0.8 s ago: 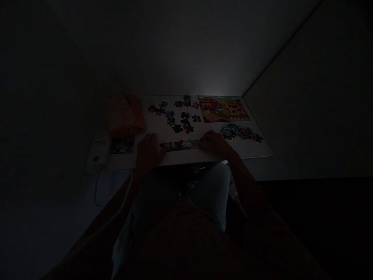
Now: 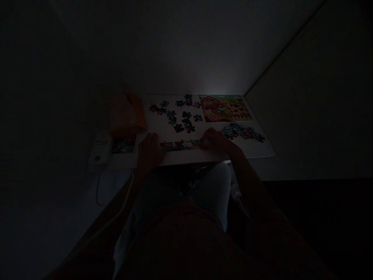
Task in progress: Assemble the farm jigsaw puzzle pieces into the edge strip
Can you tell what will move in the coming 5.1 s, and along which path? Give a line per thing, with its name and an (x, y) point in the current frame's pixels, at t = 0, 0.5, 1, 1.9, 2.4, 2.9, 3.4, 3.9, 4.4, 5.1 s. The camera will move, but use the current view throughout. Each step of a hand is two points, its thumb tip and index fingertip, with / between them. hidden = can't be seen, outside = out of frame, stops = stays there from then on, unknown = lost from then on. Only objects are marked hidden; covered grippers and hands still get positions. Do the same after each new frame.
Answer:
assembled puzzle edge strip: (177, 145) (182, 145) (184, 145) stops
green puzzle edge piece: (198, 143) (203, 143) (204, 143) stops
dark blue puzzle edge piece: (171, 114) (171, 114) (171, 114) (171, 114) (171, 114) (171, 114) (171, 114) (168, 111) (164, 142) (170, 146)
left hand: (165, 144)/(157, 135) (166, 145)/(157, 135) (165, 146)/(158, 135) (167, 147)/(159, 136) (165, 126)/(163, 118) (172, 118)/(168, 112) (174, 118)/(166, 110) (164, 111)/(164, 108) (159, 141)/(158, 138) (170, 153)/(171, 144)
right hand: (201, 147)/(200, 142) (206, 146)/(205, 141) (207, 146)/(206, 141) (210, 142)/(209, 139) (210, 141)/(209, 139) (210, 140)/(209, 138) stops

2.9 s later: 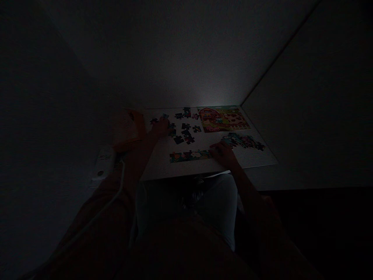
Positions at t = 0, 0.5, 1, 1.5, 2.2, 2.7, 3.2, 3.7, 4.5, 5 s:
dark blue puzzle edge piece: (171, 126) (171, 126) (168, 124) (165, 154) (170, 158) stops
left hand: (172, 130)/(169, 124) (175, 130)/(167, 122) (164, 124)/(165, 121) (160, 153)/(159, 150) (171, 165)/(172, 156) (171, 169)/(173, 159) (171, 169)/(172, 159) (174, 171)/(173, 158) (169, 121)/(165, 117) unknown

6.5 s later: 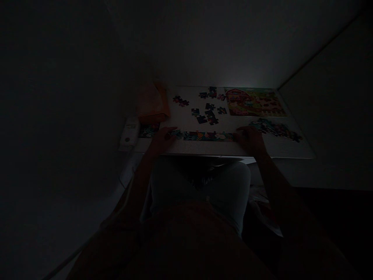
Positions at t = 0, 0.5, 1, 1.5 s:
left hand: (175, 137)/(176, 129) (179, 135)/(177, 131) (179, 133)/(176, 129) (184, 131)/(182, 127)

